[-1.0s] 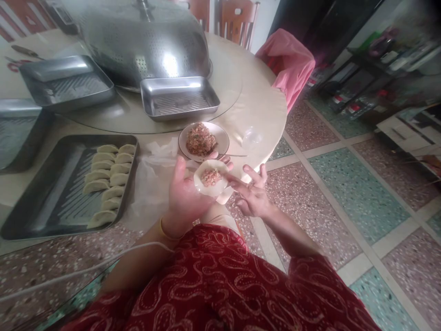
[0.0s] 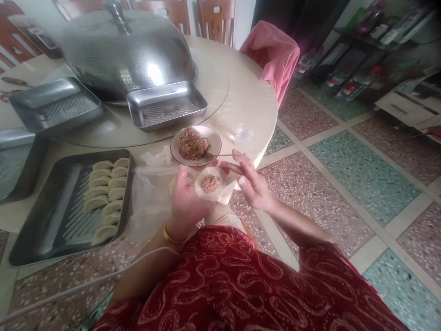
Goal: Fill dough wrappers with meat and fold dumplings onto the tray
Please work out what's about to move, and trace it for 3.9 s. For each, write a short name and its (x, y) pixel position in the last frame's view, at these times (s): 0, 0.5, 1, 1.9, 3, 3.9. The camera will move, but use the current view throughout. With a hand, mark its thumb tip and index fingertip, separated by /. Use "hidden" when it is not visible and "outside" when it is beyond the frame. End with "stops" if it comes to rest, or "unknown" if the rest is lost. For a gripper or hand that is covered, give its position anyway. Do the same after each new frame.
meat-filled dumpling wrapper: (210, 184) (215, 188) (214, 189) (211, 183) (215, 186) (216, 194)
left hand: (184, 166)/(217, 161) (191, 165)/(225, 164) (190, 165)/(227, 165) (183, 160)/(216, 160) (212, 175)/(223, 167) (219, 185)/(226, 170)
right hand: (239, 180)/(234, 152) (234, 185)/(231, 162) (239, 188)/(231, 166) (232, 196)/(229, 188) (218, 201)/(217, 207) (221, 197)/(217, 196)

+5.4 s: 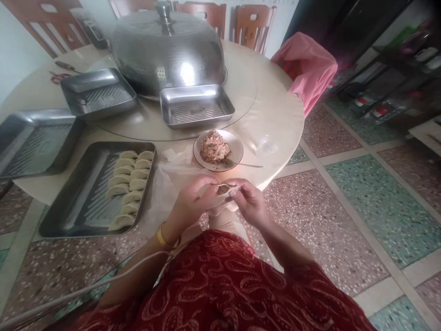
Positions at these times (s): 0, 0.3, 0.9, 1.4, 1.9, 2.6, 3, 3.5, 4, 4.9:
meat-filled dumpling wrapper: (225, 190) (223, 193) (223, 194) (221, 195) (220, 197) (216, 199) (215, 199) (213, 201) (213, 199) (209, 195)
left hand: (215, 187)/(218, 187) (215, 187)/(219, 188) (213, 191)/(219, 188) (213, 192)/(214, 194) (209, 191)/(211, 194) (210, 198)/(213, 204) (213, 203)/(213, 196) (207, 199)/(208, 202) (208, 198)/(210, 199) (212, 199)/(210, 183)
right hand: (230, 192)/(227, 185) (226, 195)/(222, 193) (227, 193)/(220, 188) (228, 193)/(223, 192) (224, 195)/(217, 193) (217, 200)/(214, 195) (219, 198)/(211, 193) (216, 199)/(209, 199) (215, 200)/(209, 195) (215, 198)/(208, 183)

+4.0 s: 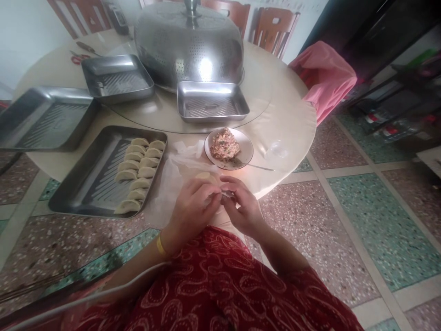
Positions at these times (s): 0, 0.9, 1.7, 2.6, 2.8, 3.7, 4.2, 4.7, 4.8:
meat-filled dumpling wrapper: (223, 195) (219, 191) (222, 186) (227, 192) stops
left hand: (218, 193)/(219, 194) (222, 194)/(221, 179) (223, 183)/(217, 180) (229, 189)/(222, 187) (230, 190)/(223, 188) (228, 188)/(222, 187) (230, 187)/(224, 187) stops
right hand: (224, 197)/(219, 191) (224, 194)/(220, 178) (235, 191)/(233, 184) (241, 199)/(233, 192) (239, 198)/(230, 189) (243, 195)/(238, 189) (239, 196)/(240, 190) (236, 197)/(239, 194) (237, 196)/(238, 196)

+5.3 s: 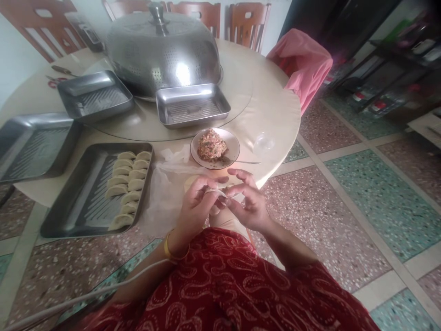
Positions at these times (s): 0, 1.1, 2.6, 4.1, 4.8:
meat-filled dumpling wrapper: (217, 193) (221, 193) (225, 194) (231, 195) (235, 193)
left hand: (218, 191)/(215, 190) (218, 190)/(213, 190) (228, 192)/(229, 188) (235, 193)/(232, 193) (238, 191)/(235, 191)
right hand: (225, 198)/(225, 197) (238, 190)/(232, 187) (233, 194)/(228, 192) (237, 197)/(235, 193) (238, 196)/(238, 188)

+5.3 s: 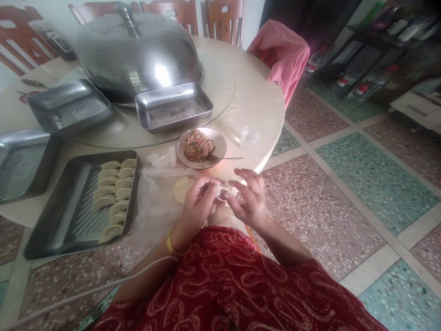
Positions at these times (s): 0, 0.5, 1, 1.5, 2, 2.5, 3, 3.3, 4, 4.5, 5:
meat-filled dumpling wrapper: (222, 192) (229, 199) (233, 201) (231, 200) (236, 205) hidden hidden hidden (238, 217) (236, 209) (235, 205)
left hand: (219, 185)/(218, 186) (228, 194)/(231, 195) (234, 208)/(238, 199) (230, 198)/(237, 192) (238, 203)/(239, 207) (245, 214)/(236, 218) (246, 218)/(250, 207) (238, 208)/(238, 209) (242, 218)/(243, 216) (233, 206)/(234, 200) (230, 206)/(231, 197)
right hand: (225, 194)/(225, 184) (257, 169)/(226, 164) (245, 172)/(215, 169) (246, 175)/(223, 173) (243, 176)/(225, 175) (239, 179)/(222, 179) (244, 174)/(221, 178) (238, 179)/(221, 177) (241, 176)/(218, 178) (241, 180)/(221, 177) (243, 180)/(224, 175)

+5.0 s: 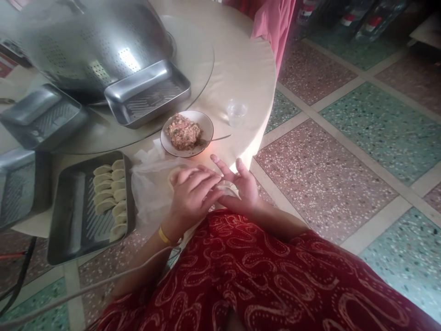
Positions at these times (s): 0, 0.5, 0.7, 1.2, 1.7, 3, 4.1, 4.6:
meat-filled dumpling wrapper: (228, 188) (225, 189) (225, 190) (224, 189) (223, 189) (220, 195) (220, 198) hidden
left hand: (222, 189)/(222, 180) (217, 188)/(215, 181) (213, 189)/(212, 191) (211, 191)/(211, 197) (212, 192)/(209, 196) (214, 196)/(216, 194) (220, 200)/(223, 200) (202, 215)/(206, 199)
right hand: (235, 160)/(212, 158) (237, 156)/(211, 153) (237, 156)/(212, 153) (236, 156)/(212, 152) (235, 155)/(210, 153) (221, 163)/(195, 167) (219, 167)/(195, 171) (193, 173)/(172, 181)

